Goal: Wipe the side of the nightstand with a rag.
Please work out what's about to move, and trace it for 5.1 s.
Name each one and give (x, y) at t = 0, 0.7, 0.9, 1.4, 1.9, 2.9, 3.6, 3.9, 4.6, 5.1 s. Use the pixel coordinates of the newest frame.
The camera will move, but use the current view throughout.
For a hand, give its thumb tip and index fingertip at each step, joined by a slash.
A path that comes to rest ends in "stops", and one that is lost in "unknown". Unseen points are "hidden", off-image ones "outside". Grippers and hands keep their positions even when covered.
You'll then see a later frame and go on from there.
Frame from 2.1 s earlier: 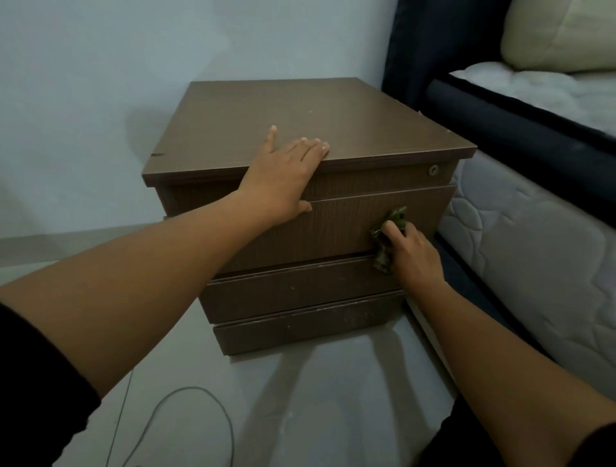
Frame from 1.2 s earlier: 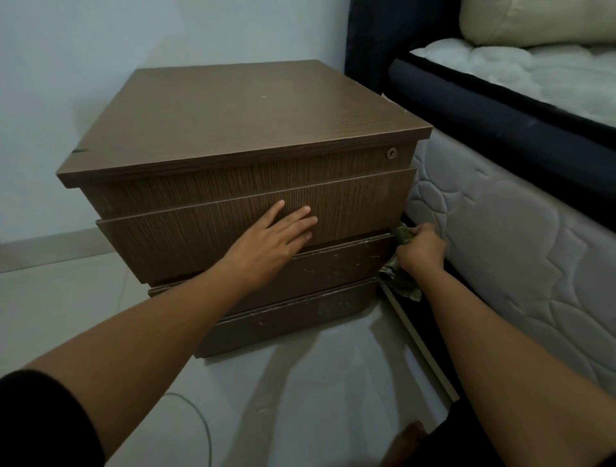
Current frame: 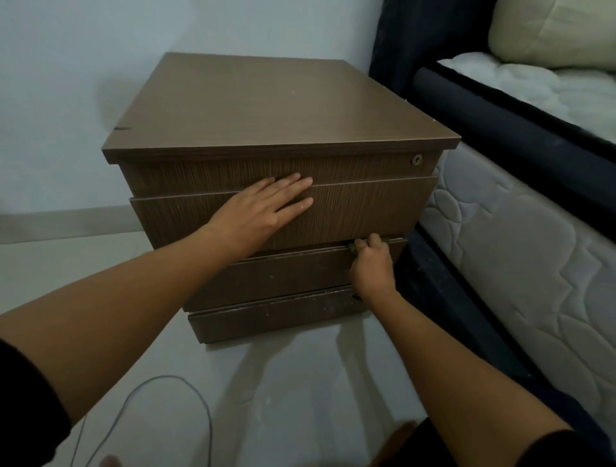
green checked rag: (356, 250) (248, 262) (202, 271) (232, 303) (263, 335) (190, 286) (210, 318) (209, 326) (193, 310) (174, 296)
left hand: (265, 222)/(303, 194) (199, 221)/(249, 198) (196, 213)/(249, 193) (147, 225)/(185, 215) (173, 282)/(197, 257) (146, 286)/(189, 258) (192, 299)/(192, 265) (200, 292)/(193, 294) (179, 231)/(191, 187) (198, 225)/(201, 161)
right hand: (363, 258)/(357, 246) (256, 277)/(253, 261) (216, 285)/(211, 261) (197, 300)/(175, 287) (239, 291)/(242, 250) (199, 310)/(191, 305) (209, 293)/(202, 290) (205, 299)/(203, 299) (177, 305)/(197, 297) (176, 285)/(192, 284)

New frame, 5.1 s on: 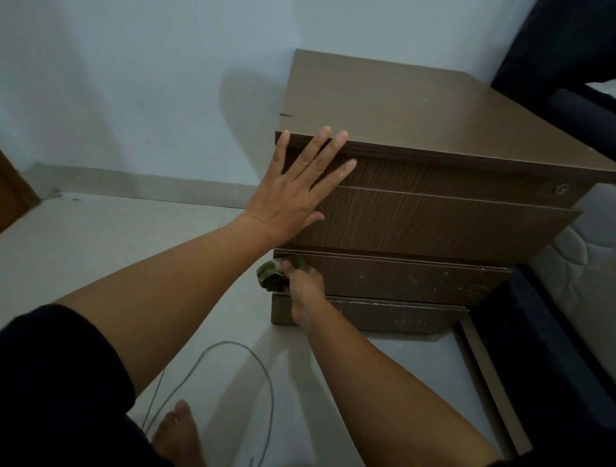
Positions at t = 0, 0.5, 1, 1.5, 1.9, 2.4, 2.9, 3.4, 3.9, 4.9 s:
green checked rag: (276, 273) (306, 272) (357, 276) (421, 280) (463, 285) (511, 304) (466, 301) (416, 298) (327, 295) (301, 341)
left hand: (319, 213)/(352, 155) (329, 211)/(372, 171) (352, 218)/(394, 180) (376, 225)/(420, 188) (379, 227)/(422, 190) (380, 230)/(422, 191) (373, 227)/(416, 194) (363, 223)/(405, 193) (321, 223)/(362, 190) (264, 296)/(278, 276)
right hand: (282, 264)/(291, 266) (318, 262)/(322, 261) (374, 264)/(382, 267) (436, 267)/(444, 272) (478, 272)/(486, 277) (510, 292)/(517, 302) (478, 298)/(475, 293) (433, 285)/(430, 281) (344, 286)/(343, 278) (302, 316)/(308, 307)

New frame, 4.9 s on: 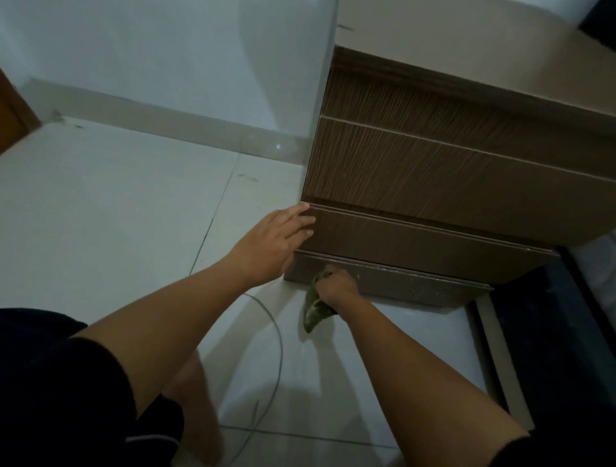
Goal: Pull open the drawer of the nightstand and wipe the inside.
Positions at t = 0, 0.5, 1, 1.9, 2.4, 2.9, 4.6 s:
green checked rag: (317, 303) (333, 308) (339, 315) (333, 259) (319, 282) (363, 287) (482, 341)
brown wooden drawer with white interior: (383, 283) (386, 284) (390, 289) (394, 303) (386, 302) (394, 303) (387, 293)
left hand: (285, 254)/(302, 234) (301, 268)/(311, 244) (298, 275)/(305, 246) (279, 272)/(281, 251) (286, 271)/(294, 257) (303, 275)/(305, 273) (358, 290)/(376, 270)
right hand: (322, 278)/(326, 270) (336, 287)/(345, 260) (342, 291)/(350, 263) (323, 265)/(328, 250) (309, 304)/(295, 262) (359, 308)/(342, 266) (492, 340)/(489, 336)

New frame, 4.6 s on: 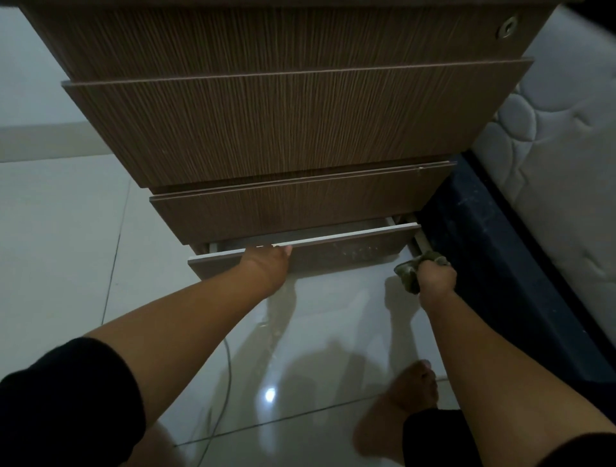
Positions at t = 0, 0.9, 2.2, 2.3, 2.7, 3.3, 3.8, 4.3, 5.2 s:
green checked rag: (414, 272) (387, 229) (186, 267) (170, 280) (200, 292) (207, 266) (252, 258) (300, 253) (333, 249)
left hand: (270, 265)/(287, 236) (242, 260)/(257, 240) (172, 207)/(213, 180) (172, 206)/(215, 181) (180, 208)/(218, 185) (181, 203)/(219, 184) (236, 211)/(273, 186) (266, 214)/(301, 178) (304, 207)/(332, 178)
right hand: (421, 269)/(421, 264) (391, 230)/(400, 221) (194, 259)/(184, 252) (179, 269)/(171, 262) (207, 282)/(202, 282) (216, 258)/(208, 251) (261, 250)/(255, 239) (302, 245)/(301, 238) (338, 238)/(336, 233)

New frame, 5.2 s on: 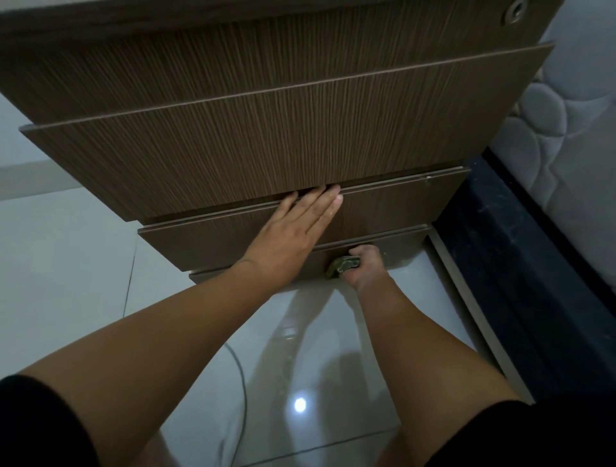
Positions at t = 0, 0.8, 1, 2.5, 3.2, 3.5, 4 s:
green checked rag: (343, 266) (403, 250) (413, 248) (489, 173) outside outside outside
left hand: (300, 229)/(331, 195) (299, 229)/(331, 198) (298, 229)/(332, 197) (336, 217)/(328, 208) outside outside outside
right hand: (347, 254)/(345, 248) (407, 238)/(411, 233) (414, 237)/(419, 232) (501, 188)/(489, 155) unknown

